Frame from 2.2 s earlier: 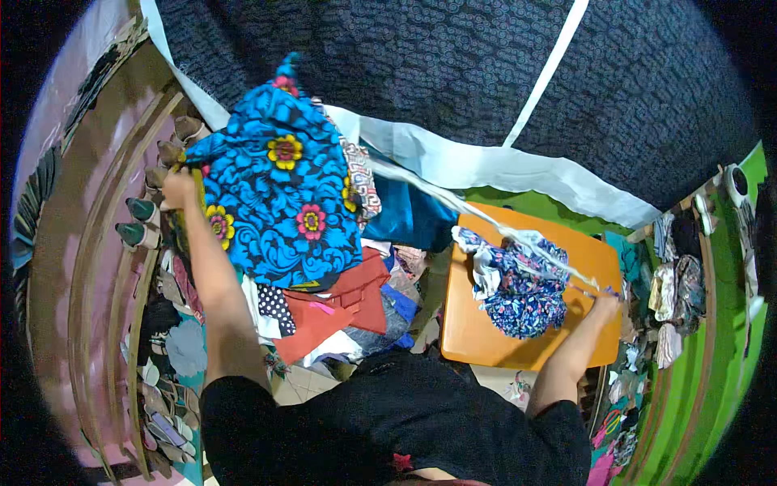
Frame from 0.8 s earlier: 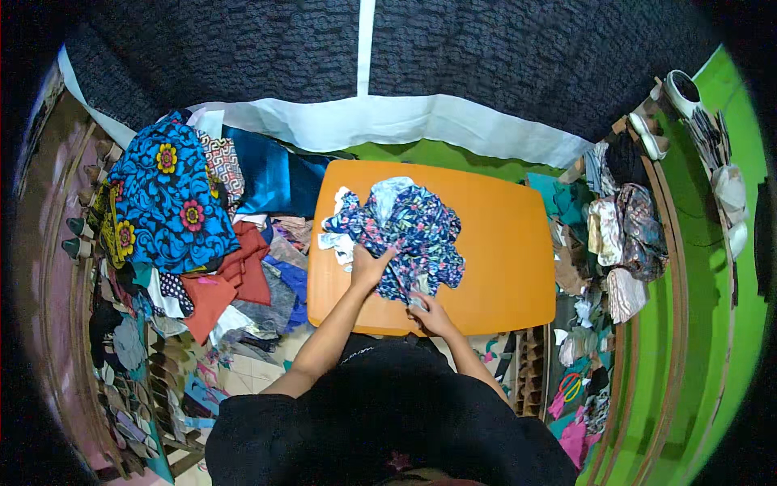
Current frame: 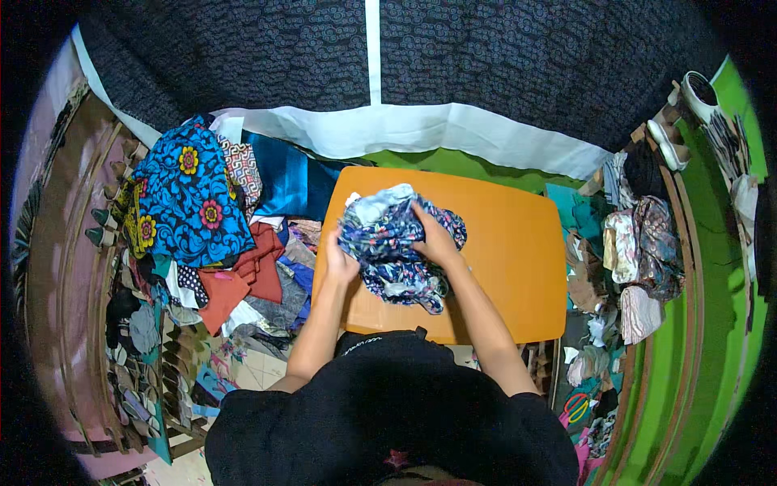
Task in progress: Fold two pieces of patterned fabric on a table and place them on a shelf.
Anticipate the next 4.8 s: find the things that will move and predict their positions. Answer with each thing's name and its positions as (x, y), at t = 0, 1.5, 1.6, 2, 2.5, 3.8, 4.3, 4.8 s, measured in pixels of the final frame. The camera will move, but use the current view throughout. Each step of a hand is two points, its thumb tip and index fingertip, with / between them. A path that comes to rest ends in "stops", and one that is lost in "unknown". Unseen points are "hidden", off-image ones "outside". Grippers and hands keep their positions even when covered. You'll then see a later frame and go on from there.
navy floral garment: (396, 243) (456, 249) (455, 250) (454, 252) (445, 249) (444, 250) (451, 242) (446, 247)
left hand: (341, 226)/(356, 214) (363, 257)/(353, 260) (384, 242)/(369, 233) (435, 278)/(433, 268) (380, 253)/(384, 239) (393, 263)/(390, 242) (322, 207)/(322, 197) (347, 233)/(349, 233)
right hand: (417, 242)/(417, 206) (453, 308)/(455, 296) (454, 280)/(457, 266) (424, 230)/(426, 203) (460, 180)/(463, 169) (471, 233)/(474, 227) (564, 166)/(566, 162) (466, 246)/(459, 233)

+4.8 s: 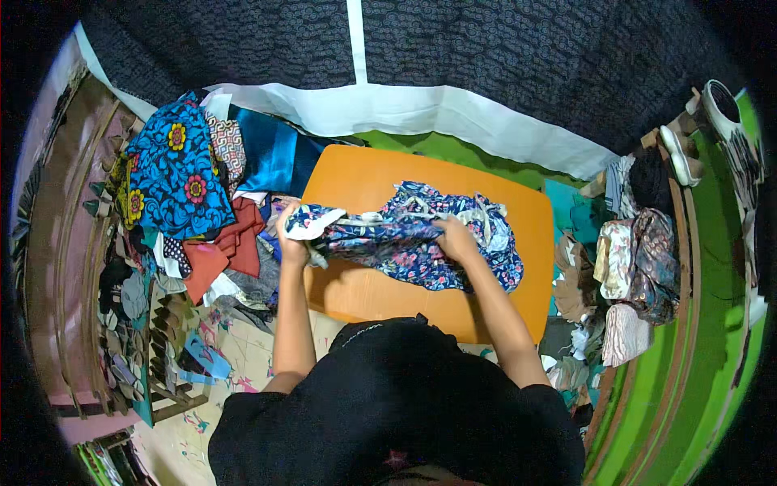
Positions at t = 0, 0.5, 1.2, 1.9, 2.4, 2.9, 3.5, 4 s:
navy floral garment: (415, 238) (418, 255) (448, 257) (425, 221) (410, 204) (412, 219) (438, 229) (434, 243)
left hand: (308, 218)/(310, 218) (381, 283)/(349, 283) (388, 197)/(386, 181) (357, 195)/(347, 189) (344, 135)/(357, 135) (478, 301)/(475, 279) (416, 247)/(412, 236) (371, 246)/(369, 240)
right hand: (442, 238)/(437, 224) (500, 287)/(491, 276) (551, 320)/(548, 315) (498, 263)/(500, 268) (503, 228)/(496, 228) (481, 225)/(476, 234) (572, 257)/(566, 248) (492, 269)/(505, 259)

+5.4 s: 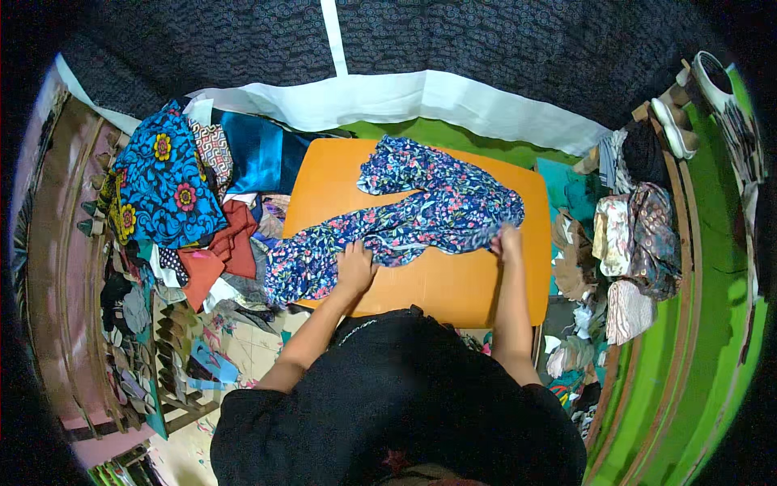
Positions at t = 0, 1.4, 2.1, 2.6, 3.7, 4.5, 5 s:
navy floral garment: (413, 219) (433, 199) (418, 208) (384, 184) (407, 51) (400, 215) (390, 218)
left hand: (380, 268)/(369, 254) (394, 267)/(391, 249) (365, 228)/(363, 218) (307, 221)/(305, 217) outside (281, 261)/(278, 250) (266, 248)/(267, 241)
right hand: (502, 222)/(501, 224) (578, 154)/(566, 141) (494, 239)/(485, 239) (464, 143)/(439, 146) (622, 45)/(596, 24) (512, 262)/(514, 264) (501, 272)/(496, 267)

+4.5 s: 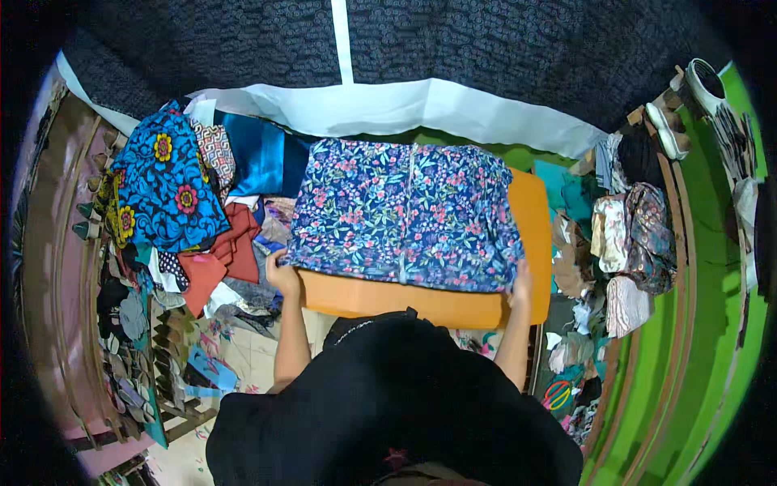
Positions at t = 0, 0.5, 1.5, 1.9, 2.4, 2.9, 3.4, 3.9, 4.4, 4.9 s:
navy floral garment: (407, 216) (398, 220) (412, 273) (407, 259) (404, 242) (403, 228) (399, 214) (375, 182) (343, 185) (430, 202)
left hand: (286, 264)/(283, 253) (273, 251)/(274, 244) (283, 326)/(279, 319) (273, 311)/(277, 297) (231, 301)/(231, 280) (225, 218)/(232, 215) (293, 222)/(281, 228) (293, 222)/(291, 236) (393, 222)/(376, 208) (345, 221)/(335, 199)
right hand: (516, 261)/(517, 263) (506, 271)/(500, 266) (512, 346)/(496, 337) (524, 324)/(520, 309) (552, 293)/(545, 276) (552, 288)/(545, 271) (482, 206)/(470, 218) (465, 113)/(468, 122) (378, 208)/(374, 193) (570, 203)/(556, 207)

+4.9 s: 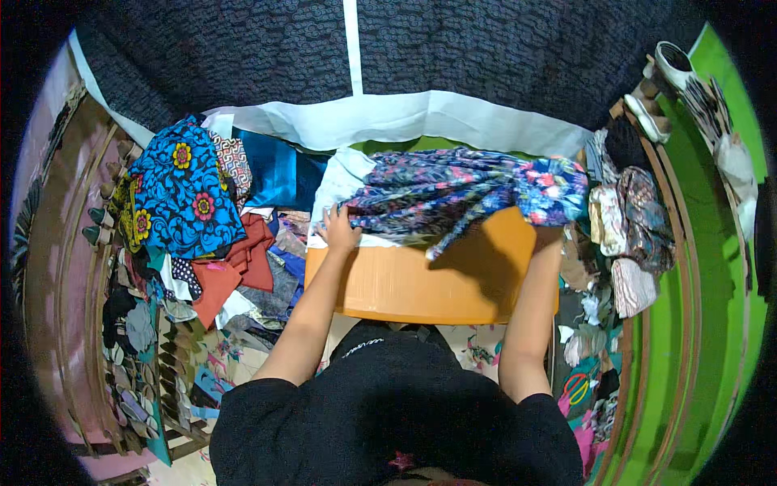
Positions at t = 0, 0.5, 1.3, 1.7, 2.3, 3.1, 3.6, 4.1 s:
navy floral garment: (437, 197) (441, 250) (431, 281) (422, 269) (417, 291) (439, 318) (430, 390) (429, 386)
left hand: (357, 228)/(347, 208) (390, 311)/(386, 300) (361, 385)/(359, 378) (343, 358)/(338, 351) (322, 344)/(340, 332) (190, 324)/(161, 303) (287, 424)/(301, 409) (314, 434)/(327, 424)
right hand: (557, 174)/(546, 179) (513, 292)/(513, 284) (464, 316)/(487, 293) (489, 292)/(511, 279) (501, 353)/(494, 347) (673, 277)/(662, 254) (492, 395)/(481, 381) (517, 416)/(508, 405)

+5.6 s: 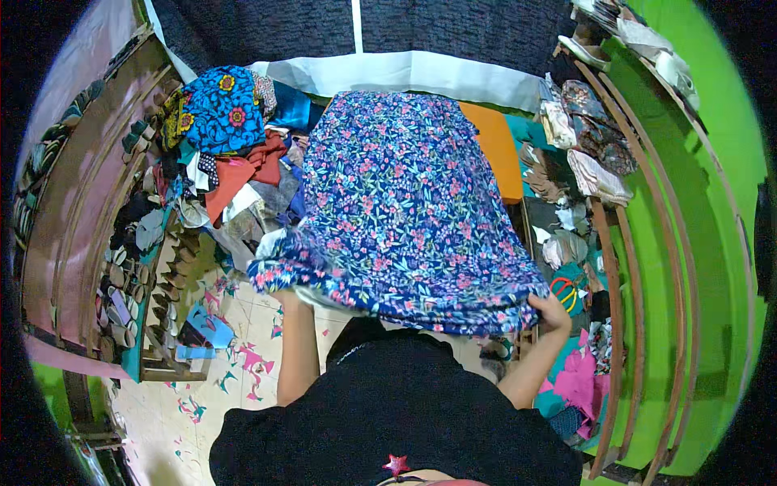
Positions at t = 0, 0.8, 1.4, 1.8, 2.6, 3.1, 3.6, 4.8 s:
navy floral garment: (398, 216) (401, 119) (398, 138) (398, 135) (390, 140) (394, 138) (398, 138) (401, 108)
left hand: (285, 247)/(290, 237) (352, 64)/(337, 56) (334, 160)/(324, 153) (311, 142)/(319, 141) (307, 180)/(304, 179) (372, 135)/(370, 116) (416, 120)/(414, 118) (346, 76)/(346, 75)
right hand: (530, 292)/(528, 280) (503, 86)/(486, 93) (471, 177)/(480, 178) (490, 184)/(498, 186) (498, 199)/(500, 195) (442, 152)/(458, 136) (424, 136)/(433, 125) (461, 91)/(461, 92)

